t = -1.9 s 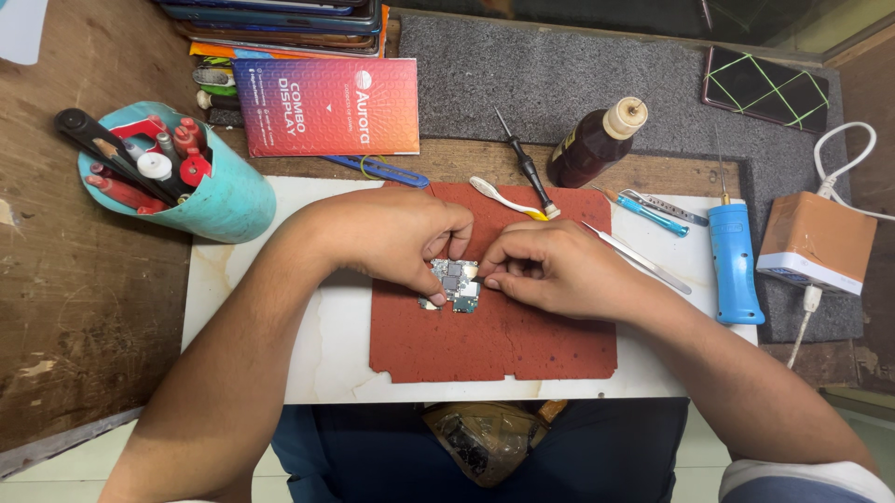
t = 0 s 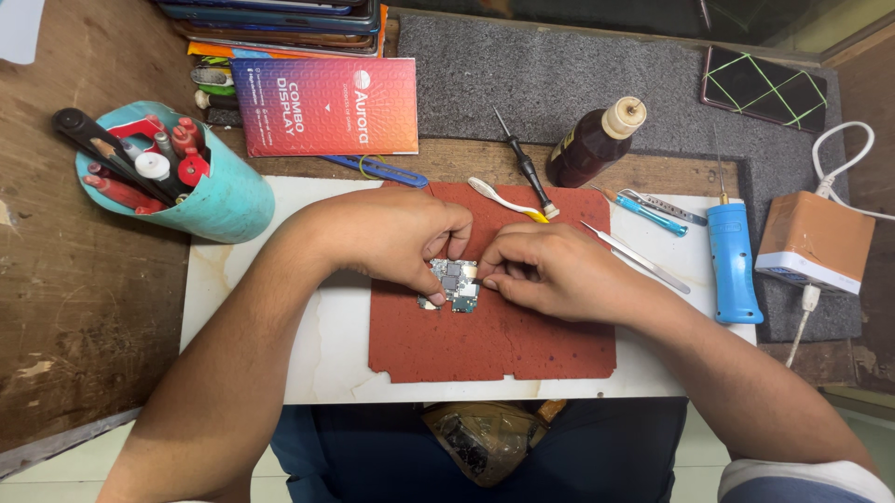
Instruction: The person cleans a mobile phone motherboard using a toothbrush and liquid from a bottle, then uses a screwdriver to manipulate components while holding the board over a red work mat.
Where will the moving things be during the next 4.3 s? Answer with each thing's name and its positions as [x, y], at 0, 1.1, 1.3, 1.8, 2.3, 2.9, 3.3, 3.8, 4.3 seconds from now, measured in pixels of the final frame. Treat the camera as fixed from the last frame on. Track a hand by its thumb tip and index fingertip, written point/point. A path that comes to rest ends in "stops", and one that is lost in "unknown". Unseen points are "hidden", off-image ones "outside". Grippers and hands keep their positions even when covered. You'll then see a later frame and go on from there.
yellow and white toothbrush: [517, 207] [511, 205] [531, 205] [527, 262] [520, 268] [522, 268] [511, 280] [516, 275] [522, 278]
small metal blade: [478, 281] [494, 240] stops
left hand: [433, 311]/[439, 259] [434, 310]/[438, 257] [430, 304]/[435, 256] [438, 291]/[424, 260] stops
right hand: [493, 289]/[488, 277] [528, 232]/[536, 216] [539, 236]/[546, 206] [557, 280]/[540, 258] [533, 280]/[515, 260] [529, 275]/[525, 263] [524, 285]/[523, 275] [529, 282]/[524, 273] [530, 285]/[530, 274]

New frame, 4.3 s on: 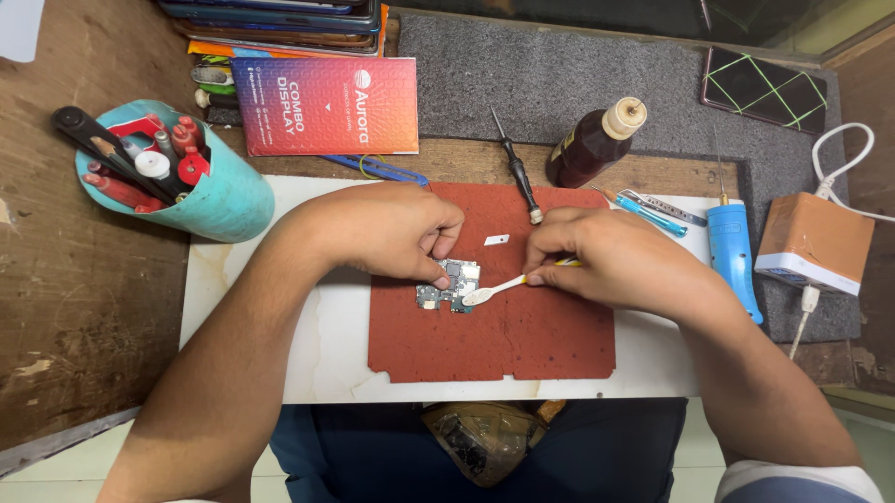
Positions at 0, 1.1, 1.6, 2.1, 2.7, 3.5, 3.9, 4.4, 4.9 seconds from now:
yellow and white toothbrush: [523, 278] [529, 283] [587, 255] [636, 236] stops
black precision screwdriver: [517, 168] [517, 168] [517, 168] [499, 171] [497, 178] [499, 168] stops
left hand: [438, 284]/[427, 257] [447, 274]/[432, 257] [452, 250]/[444, 235] [485, 181]/[478, 159] [478, 190]/[468, 163] [410, 320]/[391, 268] [460, 328]/[404, 233] [460, 317]/[437, 237] [467, 314]/[417, 215]
right hand: [531, 286]/[532, 274] [543, 284]/[537, 271] [584, 262]/[599, 240] [501, 244]/[495, 212] [503, 229]/[515, 211] [507, 224]/[511, 211] [506, 223]/[508, 208] [502, 262]/[488, 242] [484, 316]/[460, 246]

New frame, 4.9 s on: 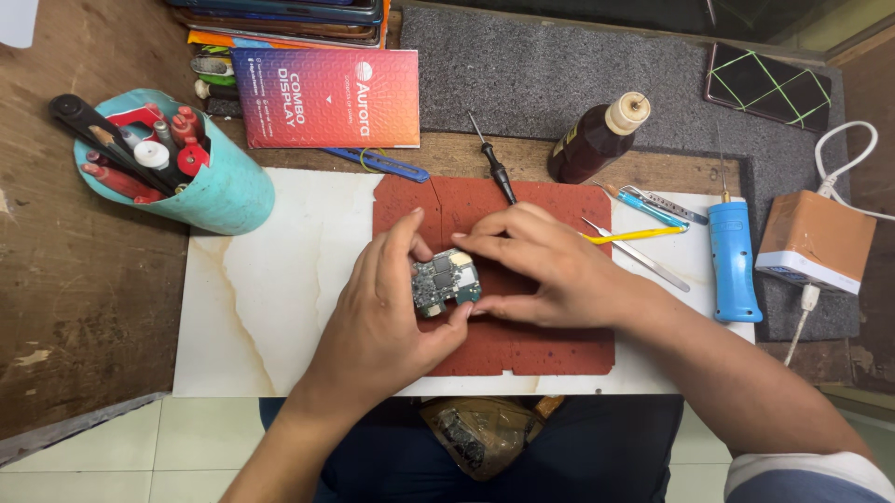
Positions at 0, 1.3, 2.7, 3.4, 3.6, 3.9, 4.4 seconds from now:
green phone motherboard: [445, 281] [485, 207] [466, 258] [483, 222] [486, 213] stops
left hand: [465, 311]/[415, 211] [455, 232]/[480, 233] [449, 287]/[423, 268] [462, 271]/[439, 237] [464, 262]/[457, 242] [461, 260]/[468, 246] [458, 253]/[473, 247]
right hand: [483, 313]/[458, 243] [504, 254]/[541, 189] [523, 312]/[550, 249] [544, 247]/[552, 172] stops

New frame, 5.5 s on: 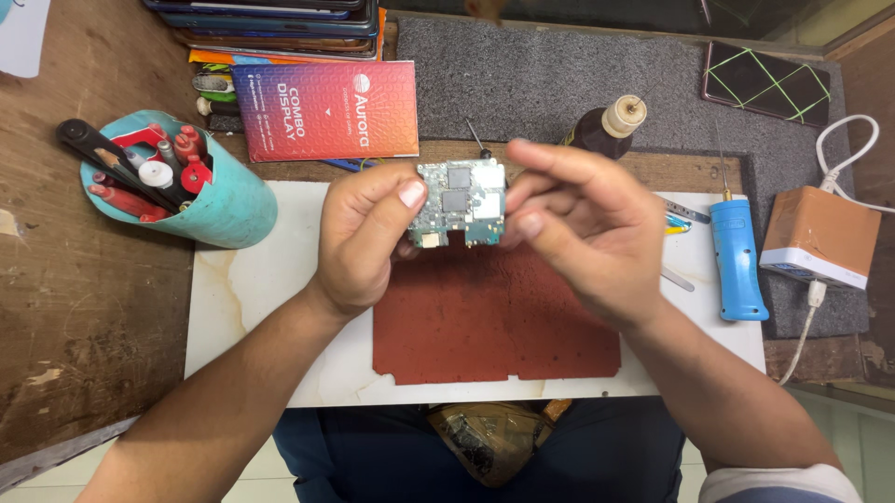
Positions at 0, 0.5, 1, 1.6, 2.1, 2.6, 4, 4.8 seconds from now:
green phone motherboard: [457, 203] [452, 205] [458, 208] [447, 230] [445, 257] stops
left hand: [412, 188]/[421, 229] [409, 188]/[417, 230] [418, 191]/[417, 235] [415, 210]/[416, 248] [400, 246]/[451, 257] [391, 245]/[448, 263] [391, 239]/[457, 250] [395, 239]/[456, 251]
right hand: [528, 214]/[526, 147] [509, 248]/[515, 234] [514, 227]/[521, 211] [495, 260]/[485, 238] [497, 278]/[483, 261] [495, 278]/[476, 259] [495, 276]/[478, 260] [484, 277]/[473, 266]

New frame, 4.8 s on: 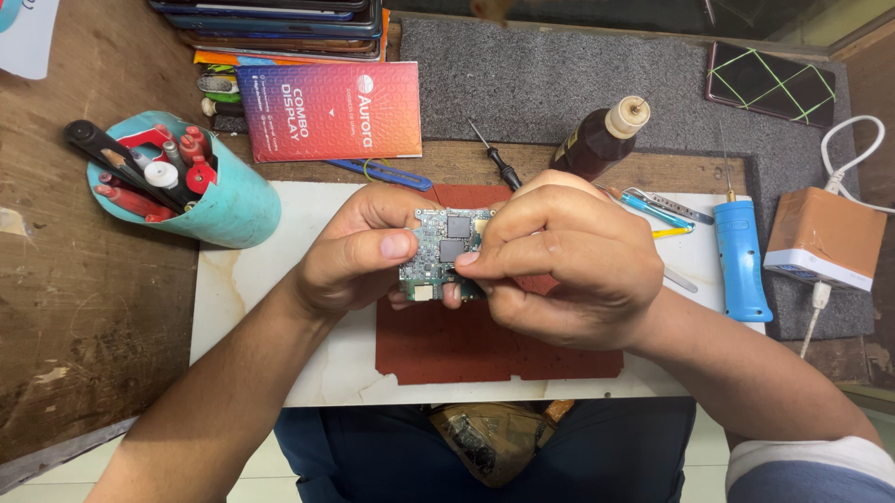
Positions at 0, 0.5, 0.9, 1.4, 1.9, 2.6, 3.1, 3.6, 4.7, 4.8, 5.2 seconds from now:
green phone motherboard: [445, 254] [447, 255] [446, 255] [445, 255] [443, 256] [442, 252] [444, 253] [447, 250] [485, 250] [491, 256] [463, 267]
left hand: [401, 238]/[460, 251] [401, 242]/[458, 259] [403, 240]/[458, 258] [399, 240]/[458, 255] [400, 242]/[455, 260] [399, 235]/[459, 249] [404, 236]/[462, 250] [401, 237]/[456, 251] [467, 248]/[456, 267] [471, 244]/[451, 249] [461, 215]/[450, 204]
right hand: [488, 276]/[478, 265] [493, 275]/[485, 264] [490, 274]/[480, 264] [496, 272]/[486, 261] [492, 279]/[483, 268] [487, 276]/[480, 264] [485, 277]/[477, 262] [501, 254]/[496, 240] [528, 217]/[501, 209] [521, 230]/[499, 221] [490, 253]/[473, 235]

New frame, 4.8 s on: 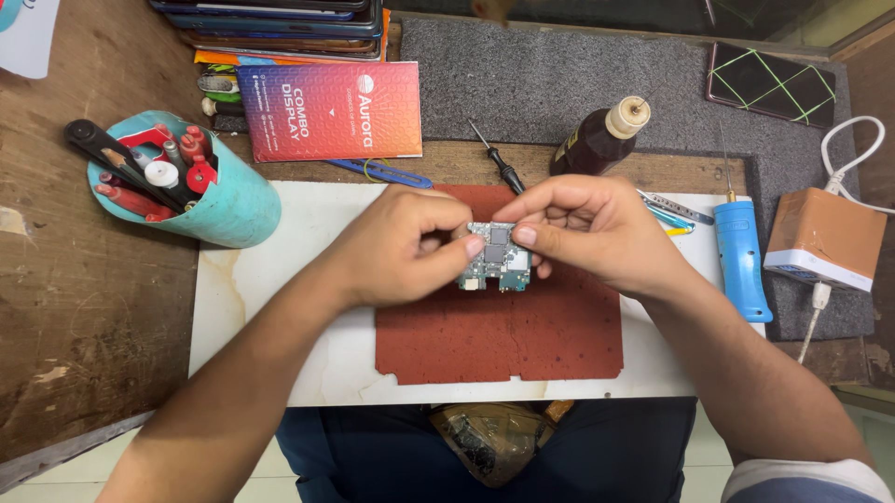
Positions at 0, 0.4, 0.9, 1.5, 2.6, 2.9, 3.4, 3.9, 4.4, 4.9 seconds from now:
green phone motherboard: [494, 256] [465, 267] stops
black precision screwdriver: [505, 169] [505, 169] [505, 169] [519, 183] [529, 213] [500, 241] stops
left hand: [473, 244]/[453, 249] [463, 215]/[452, 204] [454, 206]/[445, 194] [459, 214]/[426, 200] [454, 254]/[447, 229] [456, 252]/[452, 231] [455, 253]/[454, 231] [456, 254]/[455, 231] [457, 255]/[455, 230] [451, 253]/[461, 242]
right hand: [524, 230]/[502, 221] [492, 253]/[475, 234] [529, 219]/[531, 206] [538, 206]/[539, 181] [535, 220]/[539, 186] [503, 258]/[502, 229] stops

